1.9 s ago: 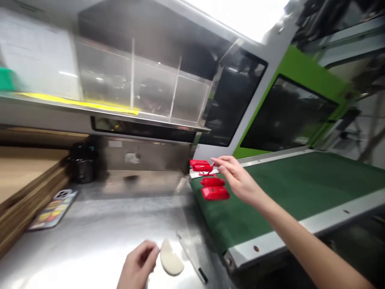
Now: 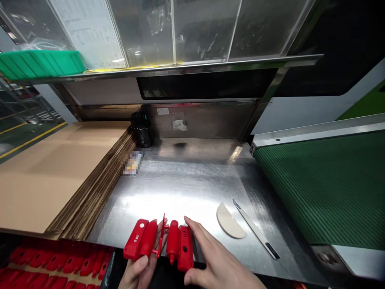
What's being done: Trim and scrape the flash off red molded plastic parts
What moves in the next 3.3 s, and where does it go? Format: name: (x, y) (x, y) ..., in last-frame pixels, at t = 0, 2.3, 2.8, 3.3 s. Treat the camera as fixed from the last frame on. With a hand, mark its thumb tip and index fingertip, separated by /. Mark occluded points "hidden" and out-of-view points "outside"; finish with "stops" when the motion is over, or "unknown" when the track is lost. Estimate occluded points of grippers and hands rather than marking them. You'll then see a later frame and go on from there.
red molded plastic part: (141, 240) (121, 221) (124, 218) (129, 230)
red molded plastic part: (180, 245) (196, 205) stops
thin red plastic runner: (162, 237) (137, 213) (141, 210) (148, 227)
left hand: (143, 253)/(150, 223) (118, 231)/(139, 208) (125, 227)/(143, 208) (131, 249)/(148, 213)

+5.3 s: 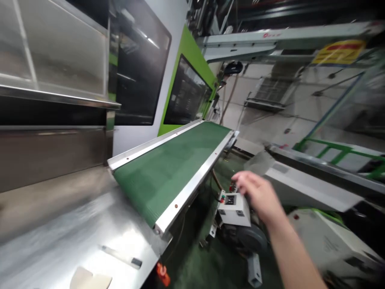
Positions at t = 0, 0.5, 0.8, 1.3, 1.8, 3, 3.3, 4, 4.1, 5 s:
metal trimming knife: (120, 256) (120, 256) (120, 256) (114, 255) (122, 269) hidden hidden hidden hidden outside
right hand: (238, 174)/(234, 179) outside outside (95, 270)/(106, 268) outside unknown

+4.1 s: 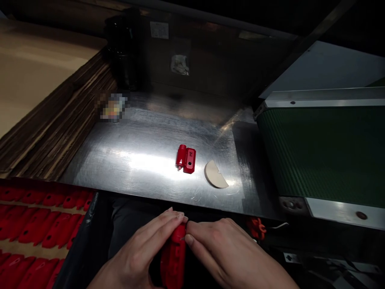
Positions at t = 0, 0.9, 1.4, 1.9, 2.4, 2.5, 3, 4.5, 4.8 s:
red molded plastic part: (174, 257) (171, 235) (160, 212) (156, 192) (156, 194) (157, 194) (156, 192) (139, 160) (139, 160)
metal trimming knife: hidden (216, 197) (216, 212) (238, 164) (238, 175) stops
beige half-round scraper pad: (215, 175) (215, 175) (215, 175) (215, 175) (213, 178) (203, 189) (181, 194) (220, 168) (220, 168)
left hand: outside/(179, 222) (181, 269)/(175, 203) (148, 237)/(155, 188) (151, 197)/(148, 180) (163, 208)/(142, 181) (165, 209)/(143, 181) (168, 207)/(142, 182) (119, 166)/(110, 133) (142, 200)/(142, 187)
right hand: (187, 238)/(193, 255) (202, 190)/(205, 200) (210, 194)/(201, 196) (234, 169)/(232, 161) (207, 181)/(211, 187) (199, 190)/(200, 198) (178, 201)/(177, 207) (184, 177)/(194, 146) (178, 182)/(188, 147)

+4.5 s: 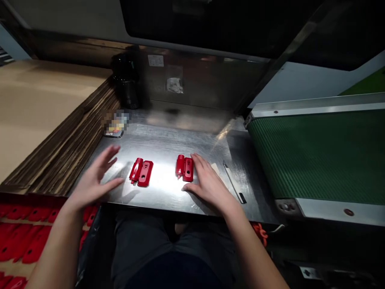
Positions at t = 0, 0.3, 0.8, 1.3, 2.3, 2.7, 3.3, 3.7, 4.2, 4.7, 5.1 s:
red molded plastic part: (185, 168) (183, 171) (175, 211) (168, 214) (169, 238) (169, 239) (170, 246) (172, 246) (173, 236) (159, 203) (161, 196)
metal trimming knife: (234, 181) (234, 181) (234, 181) (231, 172) (178, 217) (177, 217) (183, 215) (188, 213) (193, 210) (231, 178) (231, 188)
left hand: (124, 178)/(116, 148) (145, 208)/(145, 196) (177, 236)/(172, 185) (176, 248)/(165, 191) (178, 284)/(172, 205) (176, 283)/(171, 206) (176, 285)/(175, 212) (177, 282)/(178, 214) (177, 264)/(181, 208) (152, 211)/(157, 184) (156, 202)/(158, 183)
right hand: (184, 186)/(191, 155) (178, 191)/(186, 156) (165, 249)/(181, 186) (232, 172)/(234, 175) (180, 216)/(187, 235) (180, 219)/(184, 235) (184, 228)/(195, 245) (185, 229)/(199, 246) (178, 224)/(185, 219) (231, 182)/(230, 174) (215, 180)/(222, 175)

